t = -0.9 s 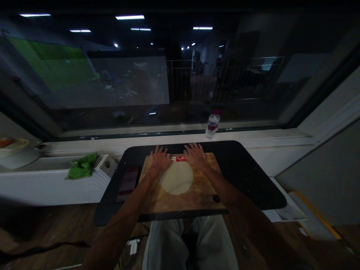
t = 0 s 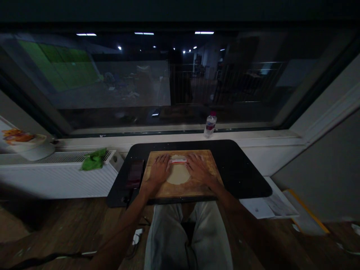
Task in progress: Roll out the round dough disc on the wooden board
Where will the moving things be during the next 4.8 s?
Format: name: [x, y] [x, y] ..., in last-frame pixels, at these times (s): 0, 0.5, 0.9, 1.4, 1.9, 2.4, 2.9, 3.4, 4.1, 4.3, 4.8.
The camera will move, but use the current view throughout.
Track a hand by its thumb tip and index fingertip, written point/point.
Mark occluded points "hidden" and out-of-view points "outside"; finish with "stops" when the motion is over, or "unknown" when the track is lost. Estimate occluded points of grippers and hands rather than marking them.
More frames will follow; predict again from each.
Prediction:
wooden rolling pin with red label: [178, 160] [178, 157] [179, 157] [188, 141] [183, 147] [182, 147] [180, 146] [181, 146] hidden hidden hidden
left hand: [170, 162]/[170, 156] [169, 153]/[169, 149] [170, 152]/[170, 149] [166, 157]/[170, 157] [174, 158]/[177, 159] [175, 159]/[178, 157] [175, 159]/[178, 157] [173, 159]/[177, 157] [175, 159]/[178, 157] stops
right hand: [186, 163]/[184, 157] [186, 155]/[182, 150] [185, 157]/[182, 153] [195, 148]/[195, 148] [191, 155]/[190, 155] [184, 155]/[188, 152] [178, 156]/[187, 149] [178, 156]/[186, 149] unknown

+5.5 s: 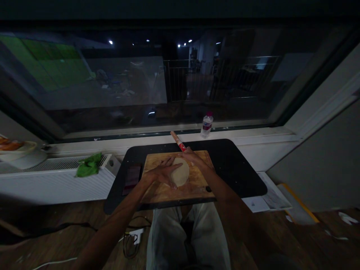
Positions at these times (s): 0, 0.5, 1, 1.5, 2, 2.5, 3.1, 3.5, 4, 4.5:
wooden rolling pin with red label: [181, 145] [183, 145] [189, 153] [180, 159] hidden hidden [175, 163] [174, 164] [178, 159] [179, 162]
left hand: [174, 190]/[179, 168] [179, 182]/[177, 163] [178, 183]/[174, 163] [176, 186]/[175, 167] [178, 184]/[176, 165] [174, 184]/[175, 168] [170, 182]/[173, 168] [171, 183]/[173, 168] [174, 181]/[174, 167] [175, 182]/[175, 167]
right hand: [180, 152]/[185, 149] [181, 150]/[184, 148] [187, 162]/[188, 154] [187, 178]/[182, 163] unknown

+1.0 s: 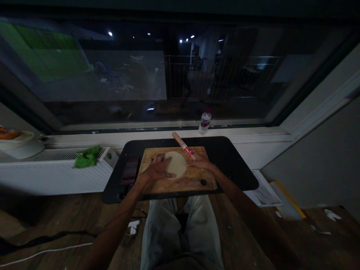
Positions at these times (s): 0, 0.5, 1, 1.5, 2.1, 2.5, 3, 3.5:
wooden rolling pin with red label: [186, 149] [177, 154] hidden hidden [172, 157] [172, 158] [176, 154] [176, 157]
left hand: [175, 176]/[171, 158] [173, 179]/[172, 162] [174, 177]/[174, 160] [171, 177]/[172, 162] [167, 176]/[170, 162] [168, 177]/[170, 162] [171, 174]/[172, 161] [172, 176]/[172, 161]
right hand: [184, 157]/[186, 150] [183, 172]/[180, 158] unknown

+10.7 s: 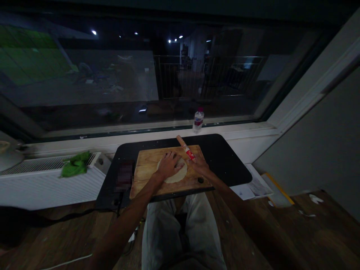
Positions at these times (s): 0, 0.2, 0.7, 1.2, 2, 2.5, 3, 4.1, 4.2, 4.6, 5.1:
round dough disc: [172, 168] [172, 168] [172, 168] [166, 169] stops
left hand: [183, 164]/[181, 158] [184, 164]/[184, 159] [184, 165]/[185, 160] [176, 161]/[175, 157] [179, 166]/[174, 158] [177, 164]/[170, 158] [172, 163]/[168, 158] [149, 166]/[155, 161] stops

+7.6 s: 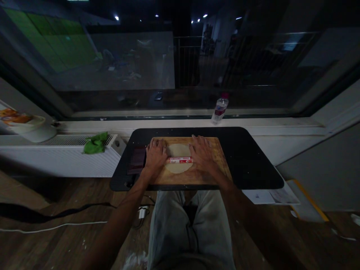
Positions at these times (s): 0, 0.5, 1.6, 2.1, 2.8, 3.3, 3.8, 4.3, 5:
wooden rolling pin with red label: [179, 160] [179, 159] [183, 169] [181, 162] [180, 152] [179, 157] [179, 161] [177, 151] [174, 147]
left hand: [163, 146]/[163, 140] [165, 151]/[164, 143] [171, 169]/[165, 158] [168, 156]/[165, 146] [169, 133]/[169, 133] [166, 150]/[168, 142] [164, 156]/[161, 147] [163, 142]/[161, 140] [165, 136]/[166, 132]
right hand: [190, 143]/[193, 135] [186, 145]/[189, 136] [195, 156]/[195, 146] [193, 150]/[193, 141] [188, 133]/[187, 129] [191, 150]/[191, 144] [194, 151]/[192, 144] [186, 132]/[185, 129] [185, 138]/[188, 134]

